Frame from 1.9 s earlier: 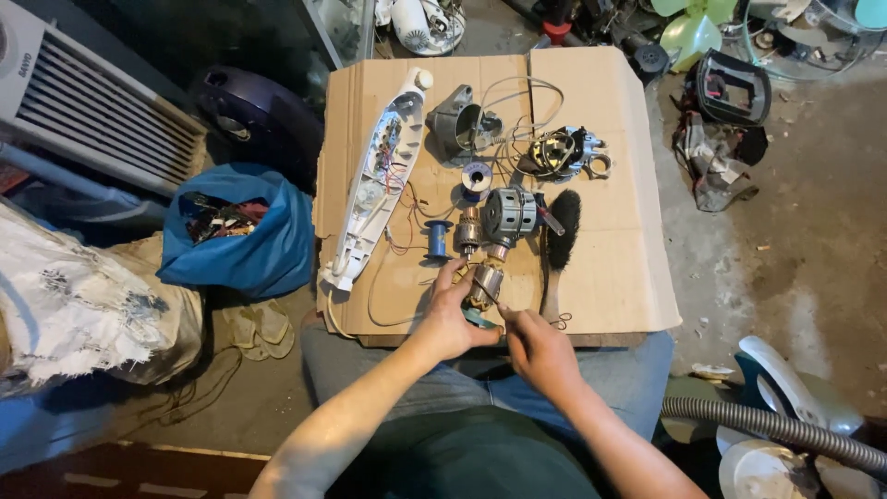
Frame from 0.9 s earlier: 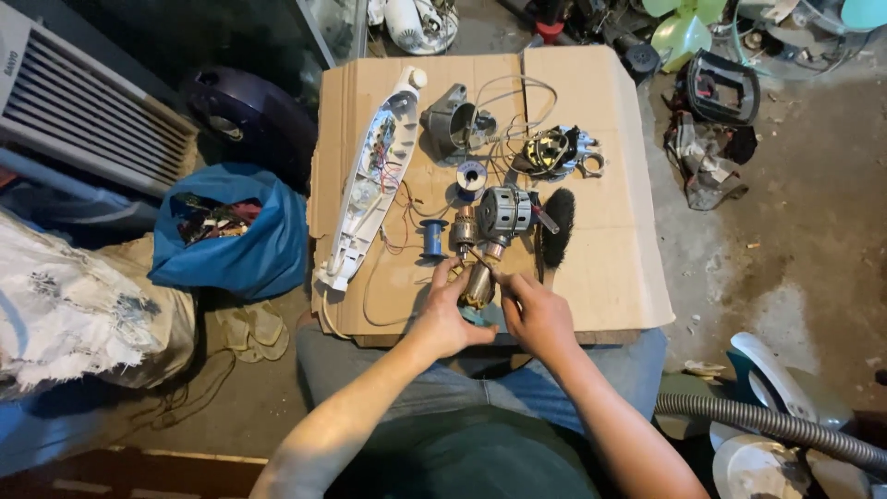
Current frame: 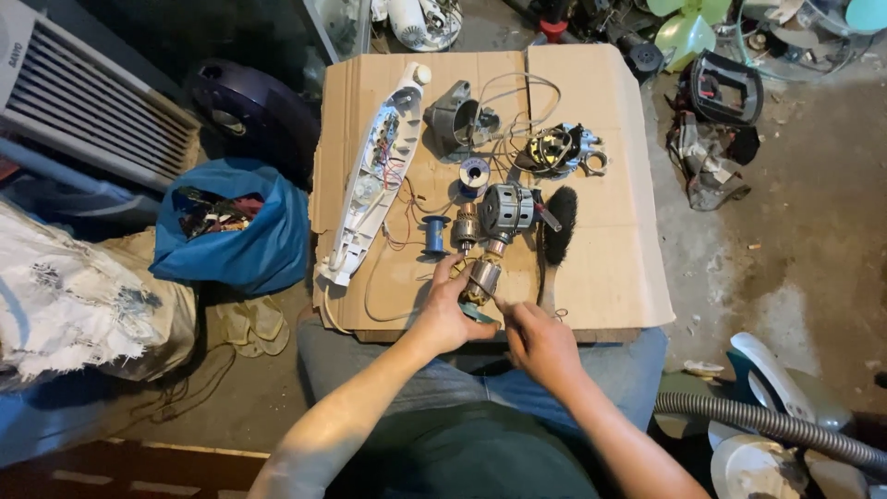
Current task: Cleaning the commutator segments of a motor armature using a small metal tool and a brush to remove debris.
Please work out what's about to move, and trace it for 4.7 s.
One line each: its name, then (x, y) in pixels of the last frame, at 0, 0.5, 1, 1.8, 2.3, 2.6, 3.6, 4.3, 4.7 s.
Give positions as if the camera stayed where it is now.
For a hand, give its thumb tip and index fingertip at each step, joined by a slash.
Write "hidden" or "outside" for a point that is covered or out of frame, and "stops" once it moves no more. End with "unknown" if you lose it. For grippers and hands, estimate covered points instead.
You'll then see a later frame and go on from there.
thin metal file tool: (493, 299) (493, 298) (490, 285) (491, 290) (498, 312) (495, 311) (497, 314) (495, 299) (527, 256)
right hand: (507, 326)/(507, 322) (503, 322)/(506, 318) (500, 316)/(493, 302) (503, 312)/(497, 305) (504, 336)/(502, 330) (506, 333)/(501, 328) (506, 335)/(503, 330) (507, 321)/(503, 317) (530, 282)/(528, 270)

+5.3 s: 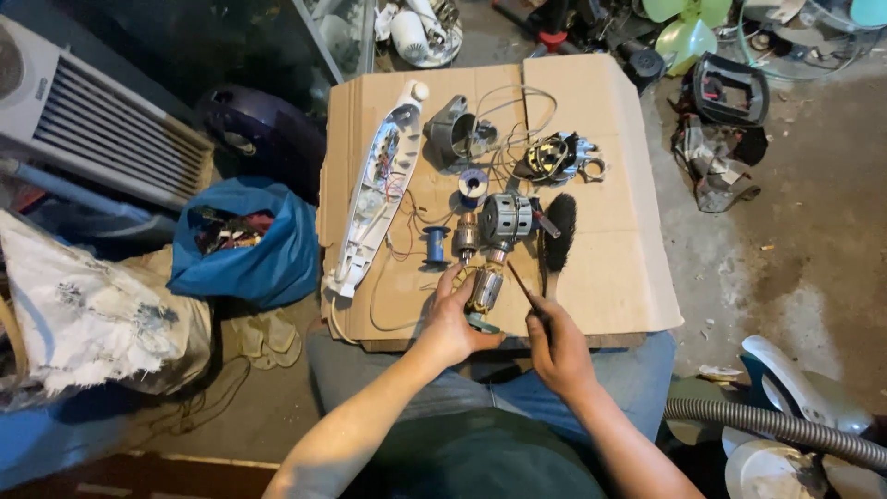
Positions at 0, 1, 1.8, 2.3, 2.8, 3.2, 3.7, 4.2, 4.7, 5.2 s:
thin metal file tool: (525, 290) (499, 288) (502, 288) (504, 283) (503, 325) (499, 321) (503, 317) (505, 319) (508, 324) (506, 315)
left hand: (511, 340)/(480, 272) (506, 339)/(477, 274) (506, 341)/(478, 274) (504, 340)/(479, 273) (497, 340)/(484, 277) stops
right hand: (533, 320)/(528, 298) (510, 314)/(500, 302) (519, 316)/(509, 305) (518, 310)/(510, 298) (518, 353)/(508, 331) (519, 354)/(508, 330) (521, 346)/(509, 320) (521, 348)/(509, 325) (527, 352)/(518, 338) (523, 344)/(514, 324)

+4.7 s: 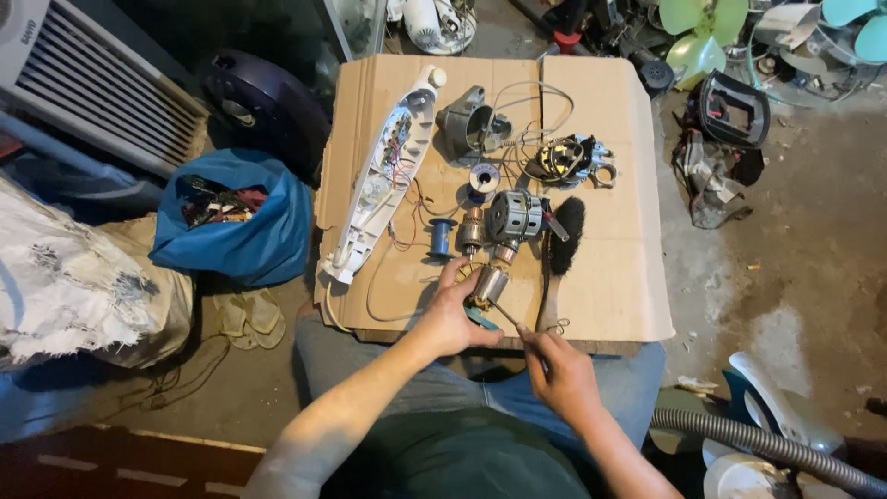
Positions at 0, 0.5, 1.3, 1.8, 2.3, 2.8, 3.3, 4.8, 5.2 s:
thin metal file tool: (514, 323) (512, 313) (505, 315) (504, 321) (521, 305) (546, 298) (526, 293) (506, 321) (512, 326)
right hand: (531, 351)/(524, 337) (527, 343)/(520, 323) (516, 340)/(505, 328) (519, 350)/(510, 325) (525, 327)/(523, 324) (538, 331)/(536, 307) (534, 325)/(529, 301) (520, 350)/(508, 331) (528, 355)/(514, 336)

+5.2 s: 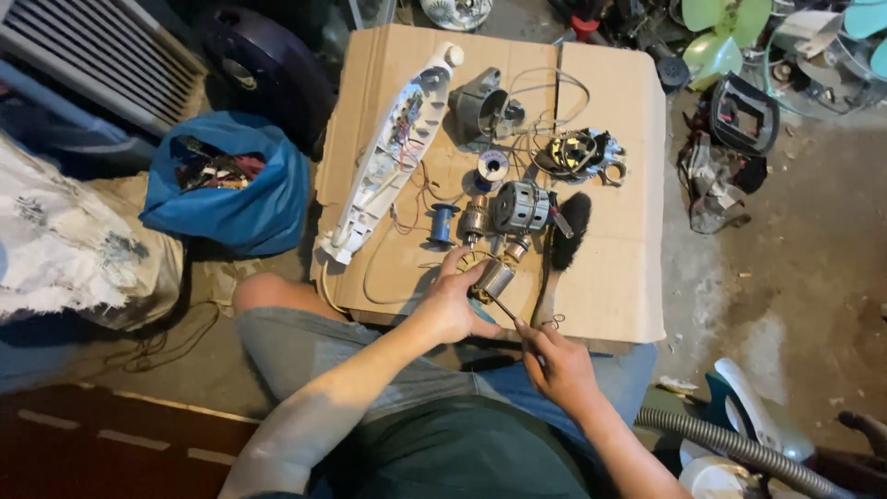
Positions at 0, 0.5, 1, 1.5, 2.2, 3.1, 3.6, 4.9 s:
thin metal file tool: (510, 316) (506, 308) (507, 315) (516, 285) (519, 286) (520, 296) stops
right hand: (524, 346)/(512, 327) (523, 342)/(515, 313) (524, 353)/(517, 318) (525, 316)/(515, 295) (528, 321)/(526, 296) (530, 335)/(530, 305) (532, 340)/(531, 309) (536, 341)/(534, 311)

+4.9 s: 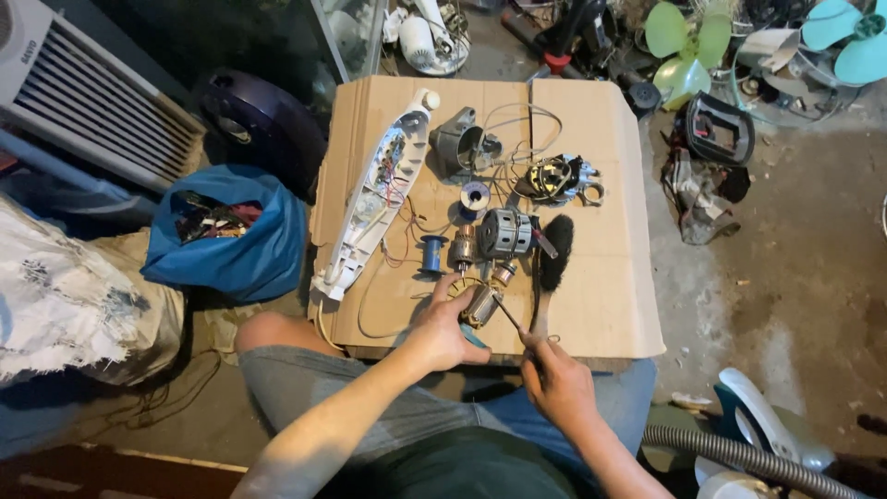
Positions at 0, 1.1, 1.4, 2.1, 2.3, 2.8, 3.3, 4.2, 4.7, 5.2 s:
thin metal file tool: (513, 322) (507, 328) (507, 327) (505, 329) (505, 325) (504, 327) (510, 326) (491, 287) (495, 294) (489, 288)
right hand: (530, 363)/(526, 333) (519, 370)/(518, 341) (520, 371)/(519, 340) (518, 373)/(516, 344) (517, 367)/(516, 342) (518, 365)/(517, 338) (528, 362)/(523, 337) (507, 311)/(504, 304) (502, 309)/(519, 317) (495, 302)/(512, 310)

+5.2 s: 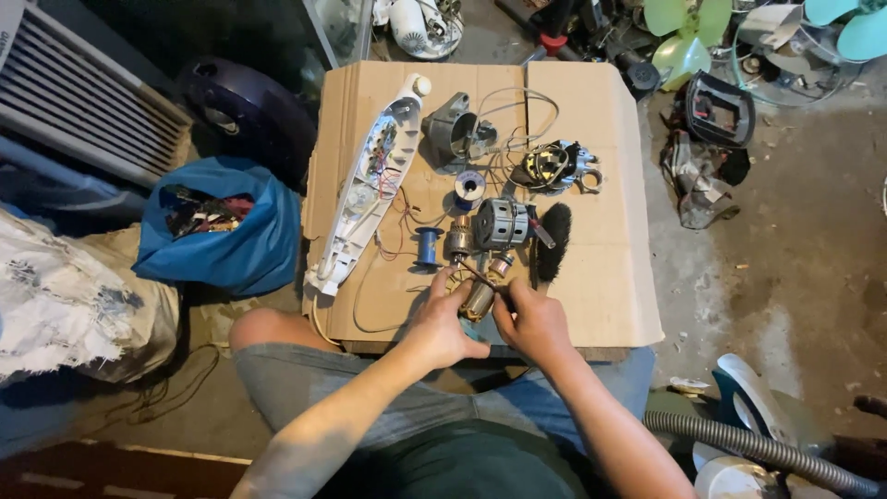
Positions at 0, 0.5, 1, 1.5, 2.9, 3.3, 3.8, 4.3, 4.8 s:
thin metal file tool: (489, 284) (494, 289) (497, 298) (489, 287) (499, 305) (497, 298) (490, 281) (491, 285) (496, 288)
right hand: (495, 298)/(513, 306) (500, 305)/(518, 315) (505, 318)/(521, 324) (497, 307)/(511, 313) (505, 321)/(516, 333) (503, 316)/(513, 323) (499, 300)/(513, 302) (498, 303)/(514, 306) (503, 304)/(518, 308)

